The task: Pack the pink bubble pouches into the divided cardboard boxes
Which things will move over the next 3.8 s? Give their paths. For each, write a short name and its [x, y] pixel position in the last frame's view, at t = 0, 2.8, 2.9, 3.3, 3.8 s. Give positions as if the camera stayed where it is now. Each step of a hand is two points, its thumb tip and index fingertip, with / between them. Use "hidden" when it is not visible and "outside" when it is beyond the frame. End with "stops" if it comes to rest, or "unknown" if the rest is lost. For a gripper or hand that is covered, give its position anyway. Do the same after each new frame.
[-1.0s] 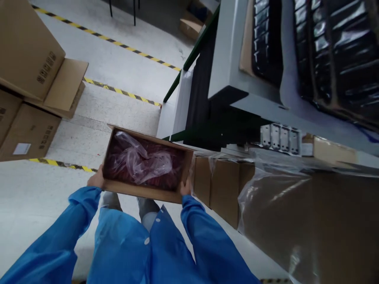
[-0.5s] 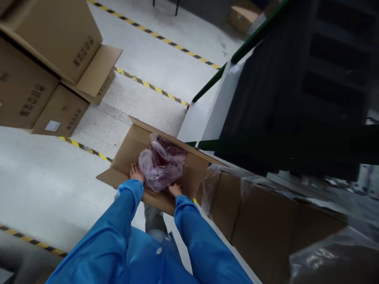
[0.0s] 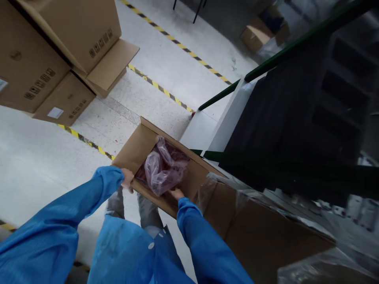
open cardboard box with crumpled plastic bag: [160, 167] hidden hidden [157, 160] [157, 160]

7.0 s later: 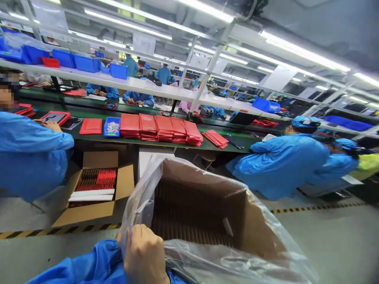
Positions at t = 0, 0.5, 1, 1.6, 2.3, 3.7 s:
plastic-lined divided cardboard box: [207, 225] [172, 144] [164, 140] [161, 150] [164, 154] [148, 156]
right hand: [130, 245]/[128, 253] [164, 151]/[166, 148] unknown

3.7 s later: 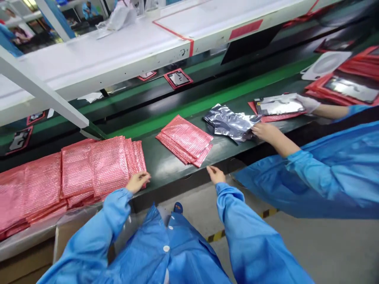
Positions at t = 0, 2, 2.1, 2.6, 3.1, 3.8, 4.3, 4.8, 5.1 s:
stack of pink bubble pouches: [185, 141] [119, 270] outside outside outside outside outside outside outside
pink bubble pouch: hidden hidden hidden hidden hidden [69, 281] [88, 255] [94, 250] [68, 277]
left hand: [151, 173]/[149, 175] outside outside outside outside outside outside outside outside
right hand: [206, 168]/[207, 169] [134, 255]/[128, 234] outside outside outside outside/[57, 272] [82, 265]/[83, 241] [87, 266]/[93, 242] [51, 283]/[67, 274]

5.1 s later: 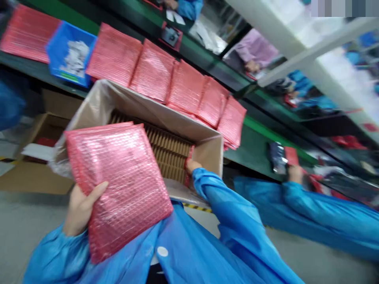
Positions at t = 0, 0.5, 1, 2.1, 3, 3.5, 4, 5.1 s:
stack of pink bubble pouches: [120, 185] [123, 190] [117, 190] [116, 187] [127, 173] [132, 165] [114, 179] [118, 186]
pink bubble pouch: hidden hidden [204, 166] [190, 161] [199, 164] [207, 167] hidden hidden
pink bubble pouch: hidden hidden hidden hidden hidden hidden [214, 162] [188, 153]
left hand: [107, 180]/[102, 173] [87, 180]/[96, 170] [106, 181]/[98, 180] [108, 182]/[99, 180] unknown
right hand: [181, 160]/[185, 162] [150, 183]/[151, 179] [219, 171]/[220, 167] [195, 164]/[198, 156] unknown

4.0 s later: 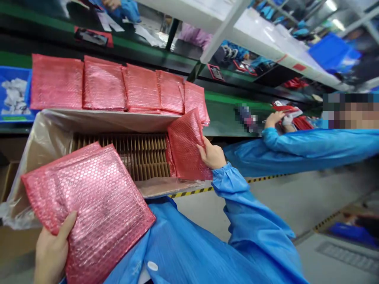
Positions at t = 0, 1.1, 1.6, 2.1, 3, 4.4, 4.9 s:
stack of pink bubble pouches: [90, 207] [97, 212] [94, 202] [88, 205] [91, 205] [108, 208] [92, 212]
pink bubble pouch: [189, 147] [166, 149] [162, 153] hidden hidden hidden hidden
pink bubble pouch: hidden hidden hidden hidden hidden [123, 182] [175, 151]
left hand: [77, 209]/[73, 210] [77, 211]/[77, 209] [68, 213]/[70, 212] [80, 212]/[74, 206] [78, 207]/[73, 201] [65, 200]/[63, 195] [66, 197]/[64, 196]
right hand: [197, 146]/[199, 137] [156, 159]/[159, 160] [120, 178]/[130, 171] [171, 151]/[176, 137] [167, 151]/[170, 138] [143, 175]/[142, 175] [188, 156]/[191, 148]

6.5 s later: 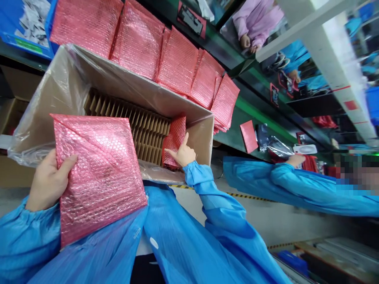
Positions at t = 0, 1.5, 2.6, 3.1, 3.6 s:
pink bubble pouch: hidden [131, 123] [125, 130] [147, 132] [192, 149]
right hand: [169, 150]/[189, 135] [183, 148]/[189, 135] [169, 156]/[171, 139] [167, 140]/[165, 143] [201, 154]/[206, 144]

